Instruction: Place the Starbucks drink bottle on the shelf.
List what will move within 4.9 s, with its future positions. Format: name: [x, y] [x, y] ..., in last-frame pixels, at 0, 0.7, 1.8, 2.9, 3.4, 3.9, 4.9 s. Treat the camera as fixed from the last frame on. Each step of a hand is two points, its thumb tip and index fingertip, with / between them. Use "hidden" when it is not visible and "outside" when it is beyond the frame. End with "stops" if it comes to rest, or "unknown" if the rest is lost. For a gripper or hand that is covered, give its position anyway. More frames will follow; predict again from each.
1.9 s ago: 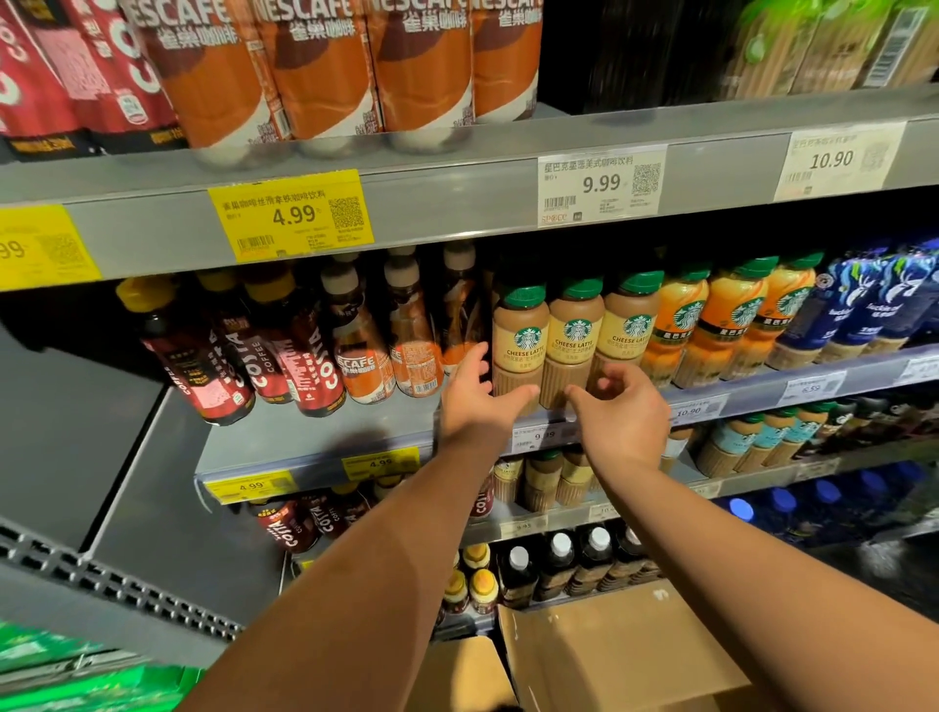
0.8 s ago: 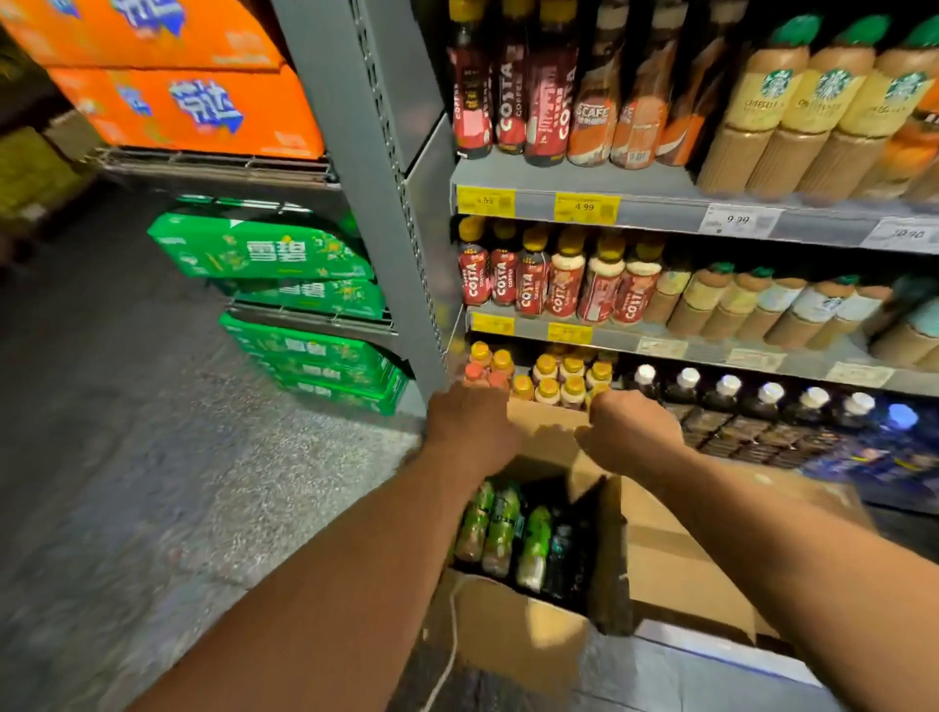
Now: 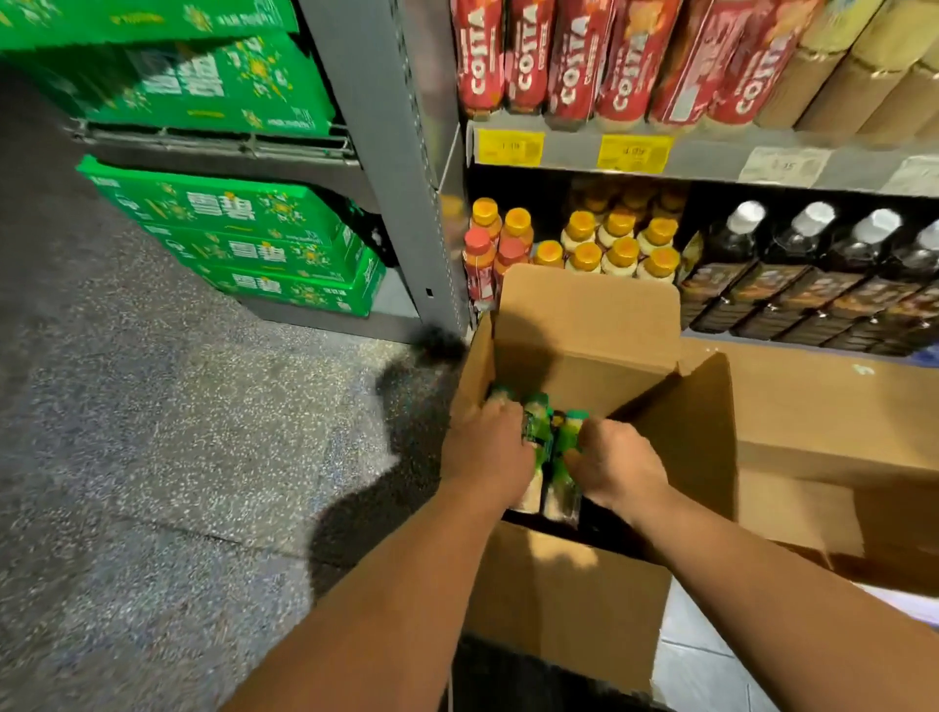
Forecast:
green Starbucks latte bottle: [500, 398] [499, 418] [549, 361] hidden hidden hidden hidden
green Starbucks latte bottle: [534, 448] [530, 449] [600, 390] hidden hidden hidden hidden
left hand: [527, 428]/[520, 411] [485, 432]/[485, 436] [564, 383]/[557, 375] unknown
right hand: [572, 445]/[583, 448] [512, 460]/[533, 455] [583, 417]/[588, 393] unknown

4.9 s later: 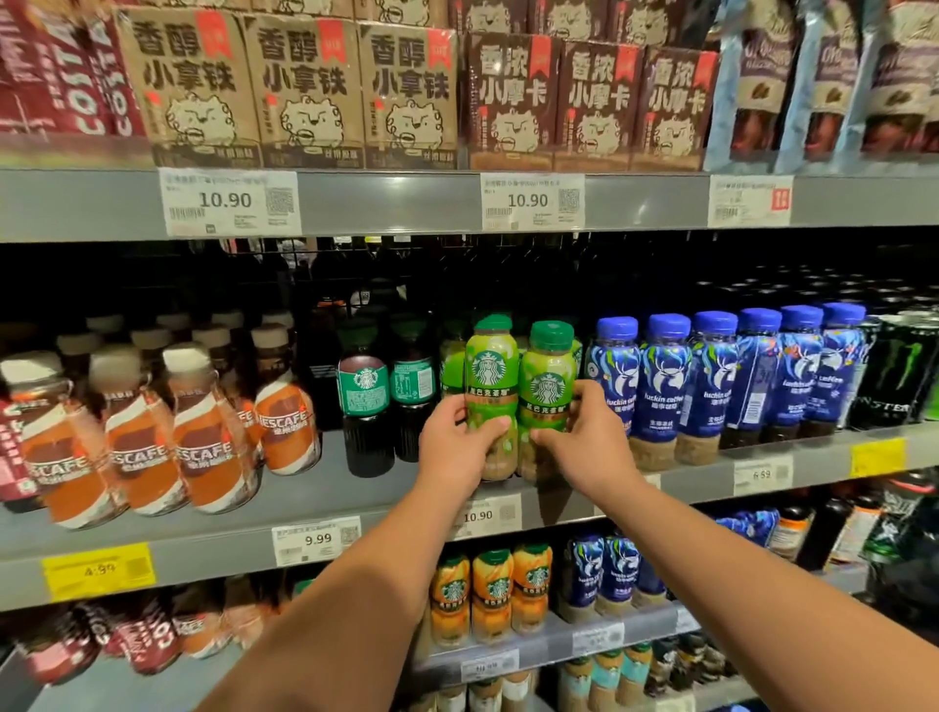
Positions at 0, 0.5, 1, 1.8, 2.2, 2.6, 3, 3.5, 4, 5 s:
green Starbucks latte bottle: [491, 393] [489, 401] [504, 399] [514, 398] stops
green Starbucks latte bottle: [546, 399] [542, 397] [555, 395] [567, 397] stops
left hand: [505, 421]/[479, 396] [503, 434]/[476, 409] [519, 431]/[491, 407] [527, 439]/[495, 411] [522, 442]/[487, 410] [433, 499]/[423, 470] outside/[183, 671] outside outside outside
right hand: [530, 431]/[556, 396] [525, 428]/[562, 389] [541, 432]/[571, 407] [552, 437]/[581, 428] [550, 438]/[585, 427] [544, 514]/[562, 493] [404, 691]/[442, 668] outside outside outside

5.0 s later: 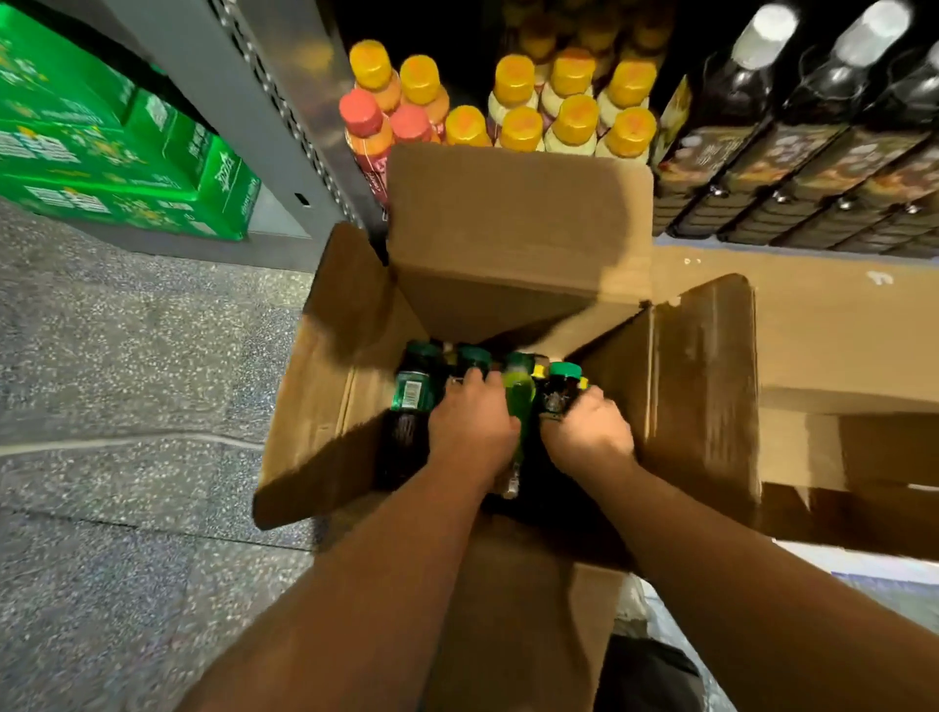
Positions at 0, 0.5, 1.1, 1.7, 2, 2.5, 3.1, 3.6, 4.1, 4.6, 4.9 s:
green Starbucks latte bottle: [518, 404] [515, 410] [516, 420] [475, 328] outside hidden hidden hidden hidden hidden hidden
dark Starbucks Americano bottle: [559, 396] [556, 424] [557, 428] [558, 331] outside hidden hidden hidden hidden hidden hidden
left hand: [514, 412]/[494, 384] [506, 425]/[496, 406] [527, 429]/[493, 392] [501, 341]/[446, 263] outside unknown
right hand: [548, 414]/[590, 392] [533, 441]/[574, 429] [536, 446]/[564, 427] [521, 365]/[546, 330] [643, 66]/outside unknown

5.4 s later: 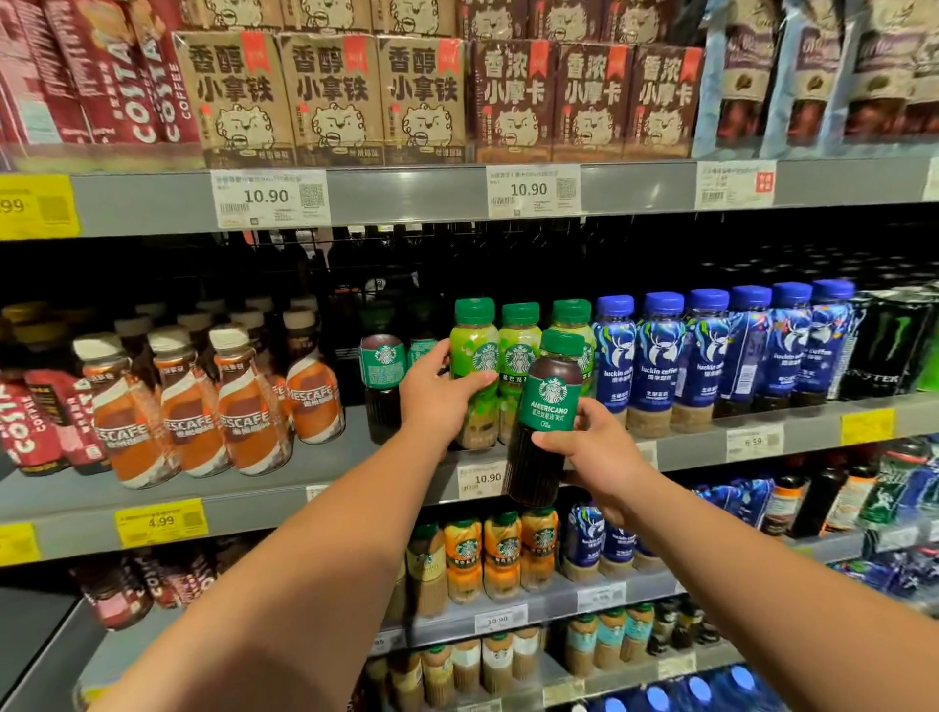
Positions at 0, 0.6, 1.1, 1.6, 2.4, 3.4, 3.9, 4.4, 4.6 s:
dark Starbucks Americano bottle: [546, 417] [518, 412] [406, 401] [402, 374] [418, 381] stops
left hand: [493, 375]/[468, 339] [462, 359]/[441, 347] [415, 386]/[401, 338] [410, 358]/[390, 319] [426, 375]/[396, 334] [342, 546]/[328, 515] outside outside outside
right hand: [530, 438]/[542, 406] [503, 435]/[513, 401] [395, 426]/[407, 386] [442, 379]/[425, 386] [464, 389]/[440, 400] [376, 501]/[430, 498] outside outside outside

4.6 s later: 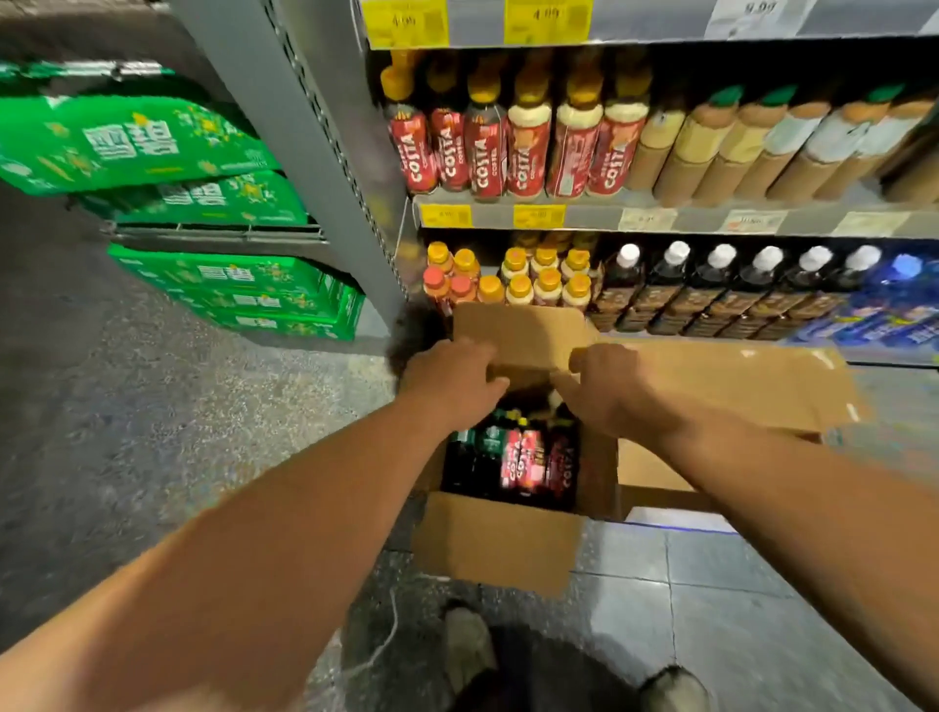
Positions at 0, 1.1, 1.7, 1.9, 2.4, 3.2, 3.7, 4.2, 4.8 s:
dark Starbucks Americano bottle: [461, 455] [462, 429] [466, 430] [466, 434] [487, 434] [511, 147] hidden hidden hidden
dark Starbucks Americano bottle: [490, 457] [492, 450] [520, 453] [522, 451] [526, 444] [591, 151] hidden hidden hidden
left hand: [509, 371]/[491, 362] [465, 444]/[452, 429] [471, 449]/[457, 419] [484, 454]/[452, 425] [502, 451]/[486, 429] [533, 210]/[543, 155] unknown
right hand: [550, 364]/[571, 360] [484, 461]/[496, 451] [514, 466]/[523, 456] [514, 464]/[524, 456] [518, 457]/[527, 445] [578, 192]/[569, 175] unknown

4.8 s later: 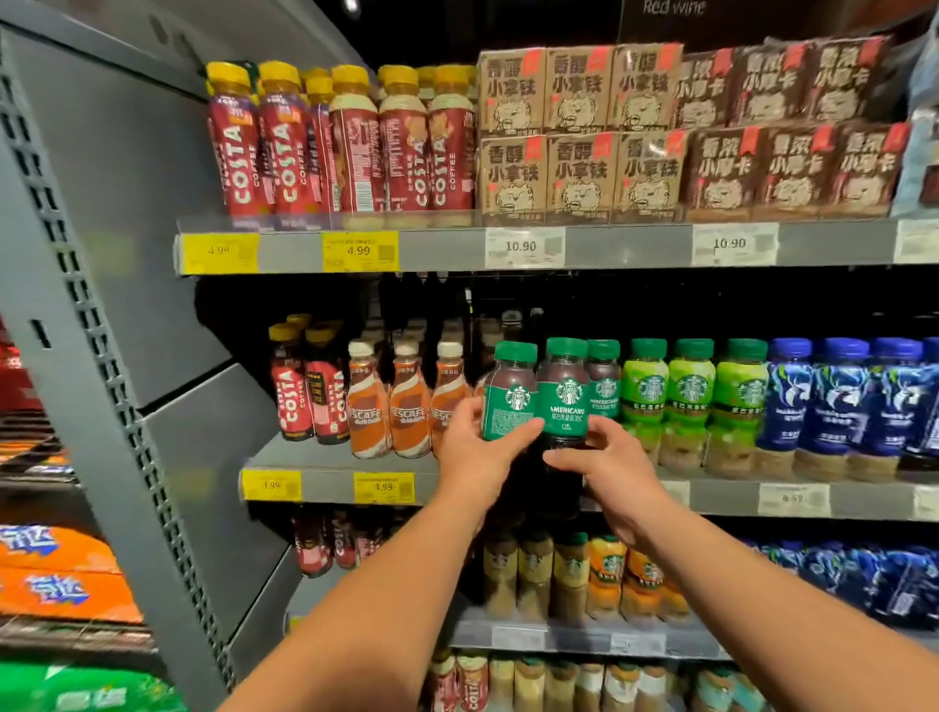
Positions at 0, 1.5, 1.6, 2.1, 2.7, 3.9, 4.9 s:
dark Starbucks Americano bottle: [511, 418] [501, 395] [502, 395] [507, 396] [514, 396] [498, 425] hidden
dark Starbucks Americano bottle: [562, 418] [544, 397] [544, 397] [548, 397] [555, 396] [545, 426] hidden
left hand: [541, 421]/[508, 400] [524, 399]/[502, 382] [526, 399]/[504, 383] [530, 409]/[501, 374] [534, 412]/[515, 381] [452, 562]/[437, 536] outside
right hand: [541, 458]/[554, 422] [534, 427]/[559, 403] [532, 428]/[559, 407] [541, 428]/[561, 418] [553, 429]/[571, 420] [539, 572]/[566, 568] outside

